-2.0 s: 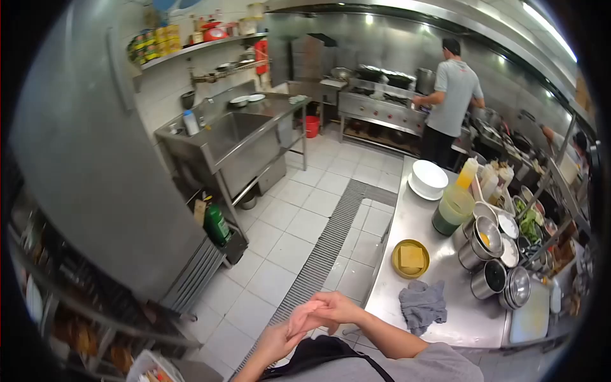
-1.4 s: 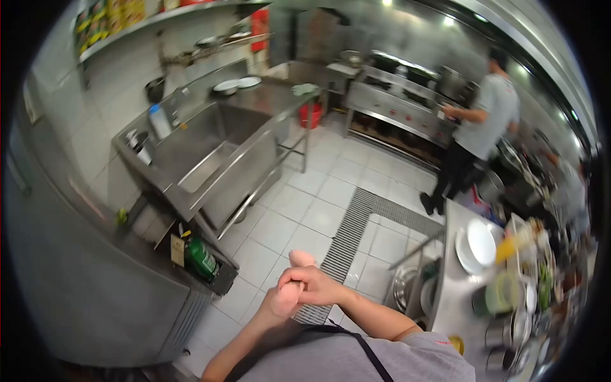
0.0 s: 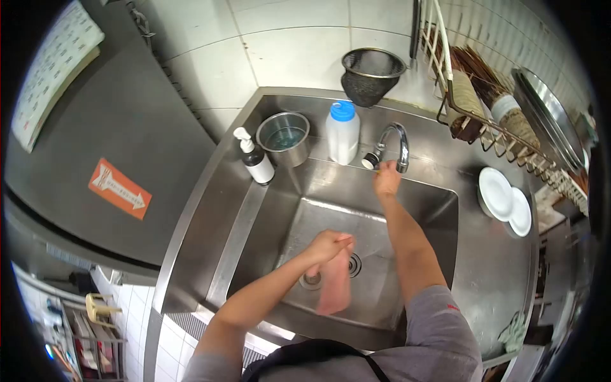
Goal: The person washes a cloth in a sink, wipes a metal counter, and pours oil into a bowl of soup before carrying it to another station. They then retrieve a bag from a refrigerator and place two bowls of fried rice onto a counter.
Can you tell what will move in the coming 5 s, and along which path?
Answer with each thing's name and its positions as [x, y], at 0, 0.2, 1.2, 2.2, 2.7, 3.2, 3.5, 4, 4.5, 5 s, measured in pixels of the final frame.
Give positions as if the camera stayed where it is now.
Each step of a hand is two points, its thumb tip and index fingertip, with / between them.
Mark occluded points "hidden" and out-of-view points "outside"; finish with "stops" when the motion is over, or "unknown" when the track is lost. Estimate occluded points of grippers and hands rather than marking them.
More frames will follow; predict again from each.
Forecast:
pink cloth: [335, 277] [371, 236] [386, 198] [381, 195] [386, 198] [381, 211] [366, 186] [387, 190] [379, 200] [365, 210]
left hand: [350, 243]/[352, 241] [376, 222]/[376, 219] [385, 170]/[398, 174] [376, 180]/[386, 185] [382, 187]/[388, 182] [402, 182]/[400, 179] [365, 161]/[366, 154] [374, 176]/[391, 182] [370, 176]/[378, 183] [381, 180]/[391, 186]
right hand: [374, 171]/[381, 167] [390, 164]/[397, 164] [380, 175]/[379, 184] [392, 182]/[386, 196] [409, 182]/[405, 181] [391, 187]/[384, 179] [378, 207]/[379, 192] [380, 187]/[386, 191] [394, 186]/[394, 184] [361, 204]/[368, 204]

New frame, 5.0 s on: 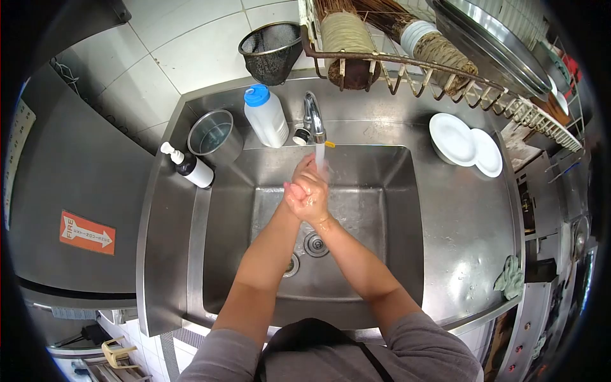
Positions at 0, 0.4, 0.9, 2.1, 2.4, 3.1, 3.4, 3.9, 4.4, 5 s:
pink cloth: [299, 190] [305, 191] [311, 192] [309, 176] [323, 175] [308, 186] [336, 222] [316, 286] hidden hidden
left hand: [309, 155]/[322, 159] [307, 157]/[319, 162] [312, 141]/[314, 139] [299, 151]/[318, 157] [315, 139]/[322, 148] [305, 163]/[315, 161] [332, 214]/[334, 207] [344, 302]/[343, 297] [345, 294]/[345, 290] [299, 291]/[297, 290]
right hand: [292, 185]/[300, 183] [297, 183]/[306, 186] [312, 171]/[316, 150] [305, 161]/[307, 154] [337, 147]/[323, 150] [297, 188]/[301, 188] [339, 195]/[327, 198] [300, 286]/[315, 288] [298, 282]/[309, 281] [317, 155]/[315, 141]

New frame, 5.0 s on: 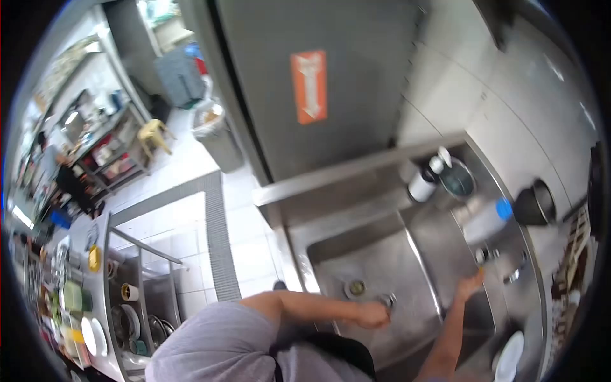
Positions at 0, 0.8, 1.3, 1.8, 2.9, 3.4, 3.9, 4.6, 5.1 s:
pink cloth: hidden [225, 272] [151, 235] [138, 193] [105, 168] [93, 179] [88, 184] [100, 189] [97, 182]
left hand: [378, 326]/[378, 323] [240, 256]/[243, 257] [145, 216]/[146, 213] [135, 200]/[135, 191] [101, 164]/[106, 168] [91, 185]/[89, 187] [93, 186]/[92, 192] [94, 172]/[89, 173] [106, 197]/[107, 201]
right hand: [472, 274]/[482, 267] [354, 279]/[363, 274] [148, 232]/[150, 222] [136, 174]/[136, 179] [105, 163]/[105, 163] [92, 170]/[94, 170] [79, 181]/[81, 184] [112, 204]/[111, 206] [94, 174]/[93, 177]

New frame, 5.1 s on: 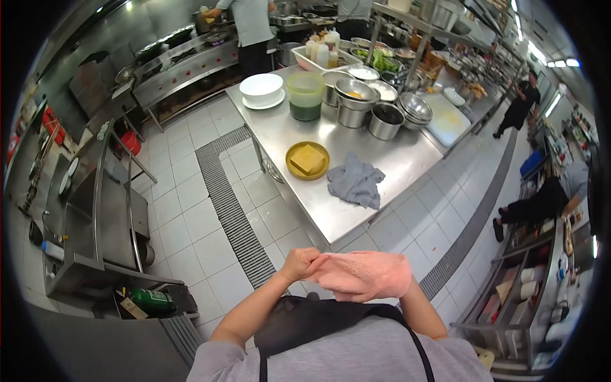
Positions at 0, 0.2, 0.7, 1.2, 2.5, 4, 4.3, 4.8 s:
pink cloth: [363, 274] [379, 268] [362, 290] [414, 264] hidden hidden hidden hidden
gray cloth: [355, 181] [355, 181] [355, 181] [355, 181] [355, 181] [328, 279] [314, 306] [361, 269]
left hand: [326, 264]/[317, 260] [334, 254]/[334, 236] [381, 237]/[420, 231] [413, 311]/[421, 305] [487, 262]/[484, 258] [426, 289]/[416, 290] [409, 328]/[401, 329] [364, 298]/[342, 299]
right hand: [350, 287]/[340, 278] [357, 278]/[349, 261] [345, 295]/[341, 289] [433, 270]/[438, 251] [485, 256]/[484, 253] [328, 281]/[321, 275] [315, 293]/[306, 292] [377, 265]/[366, 265]

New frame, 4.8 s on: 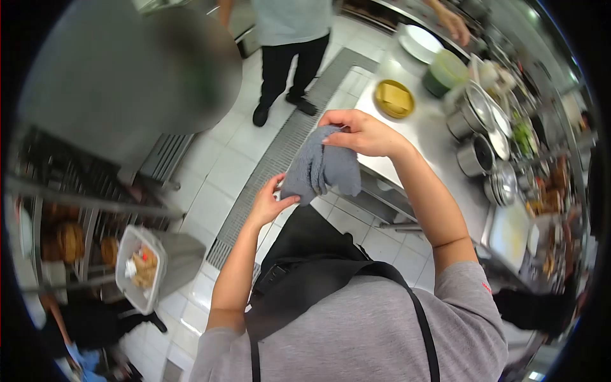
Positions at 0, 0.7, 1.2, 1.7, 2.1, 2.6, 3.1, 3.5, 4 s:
gray cloth: [323, 167] [487, 178] [450, 195] [461, 196] [445, 195] [455, 202] [449, 190] [439, 185] [518, 169]
left hand: [295, 200]/[285, 180] [433, 136]/[441, 132] [420, 156]/[425, 152] [425, 156]/[427, 153] [407, 178]/[401, 175] [415, 159]/[415, 162] [404, 136]/[397, 133] [404, 152]/[395, 151] [478, 99]/[474, 78]
right hand: [329, 145]/[323, 138] [511, 212]/[513, 206] [478, 212]/[480, 208] [489, 217]/[491, 215] [472, 227]/[472, 223] [489, 213]/[487, 213] [488, 196]/[488, 194] [469, 203]/[470, 204] [544, 191]/[545, 177]

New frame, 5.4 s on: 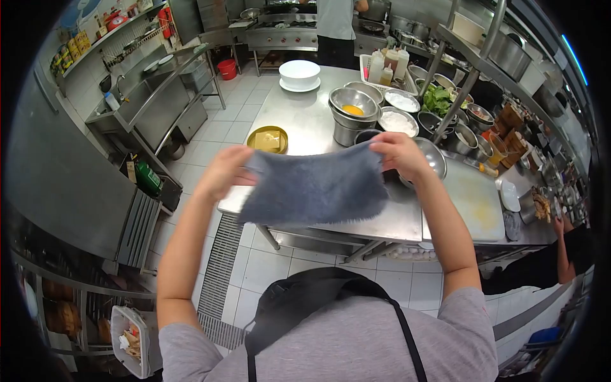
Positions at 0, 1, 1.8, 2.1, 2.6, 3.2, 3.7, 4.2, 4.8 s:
gray cloth: [315, 186] [376, 158] [344, 161] [334, 219] [331, 199] [269, 222] [401, 217] [361, 209] [327, 108]
yellow plate with yellow sheets: [267, 141] [267, 141] [267, 141] [267, 141] [267, 141] [267, 141] [267, 141] [267, 143] [232, 166]
left hand: [250, 148]/[255, 152] [347, 179]/[363, 141] [303, 184]/[311, 177] [297, 228]/[300, 223] [261, 227]/[258, 219] [230, 225]/[227, 218] [305, 209]/[304, 201] [253, 147]/[241, 146] [209, 160]/[215, 161]
right hand: [374, 145]/[372, 144] [377, 164]/[372, 155] [390, 188]/[386, 179] [370, 233]/[367, 228] [330, 210]/[323, 191] [264, 230]/[249, 217] [397, 219]/[395, 204] [354, 224]/[348, 205] [322, 101]/[328, 97]

